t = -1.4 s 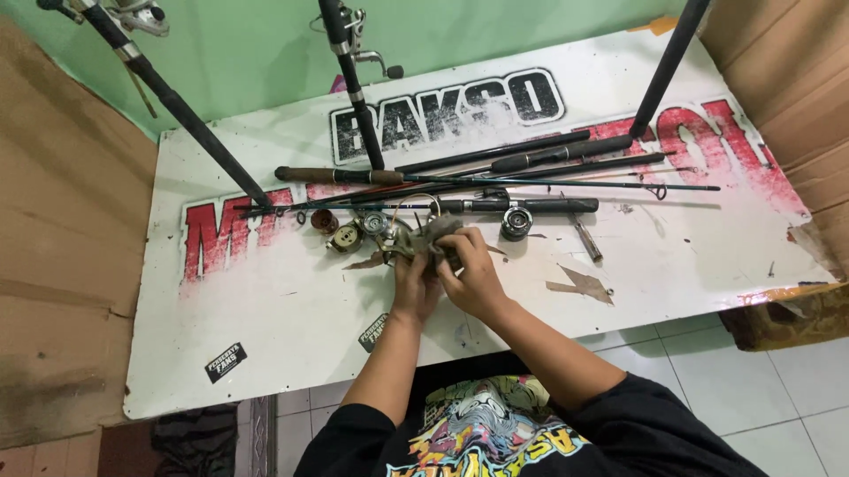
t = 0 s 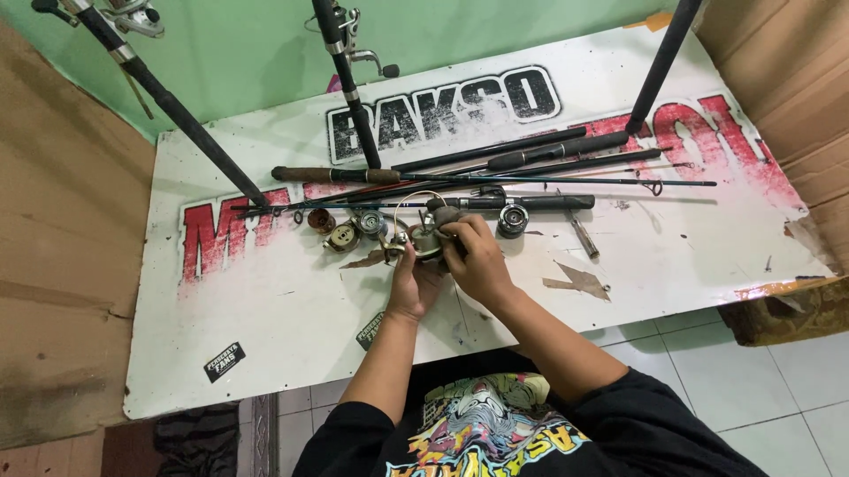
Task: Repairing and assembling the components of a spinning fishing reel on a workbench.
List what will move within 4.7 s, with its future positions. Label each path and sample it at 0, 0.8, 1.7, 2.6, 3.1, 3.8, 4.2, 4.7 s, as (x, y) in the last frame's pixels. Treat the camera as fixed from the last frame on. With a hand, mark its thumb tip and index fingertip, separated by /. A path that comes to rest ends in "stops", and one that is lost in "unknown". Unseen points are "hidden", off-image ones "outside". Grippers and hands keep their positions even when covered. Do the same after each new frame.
small grey-brown rag: (447, 220) (448, 239) stops
left hand: (407, 245)/(419, 228) (420, 249)/(421, 227) (426, 249)/(422, 226) (429, 250)/(418, 225) (424, 248)/(416, 224) stops

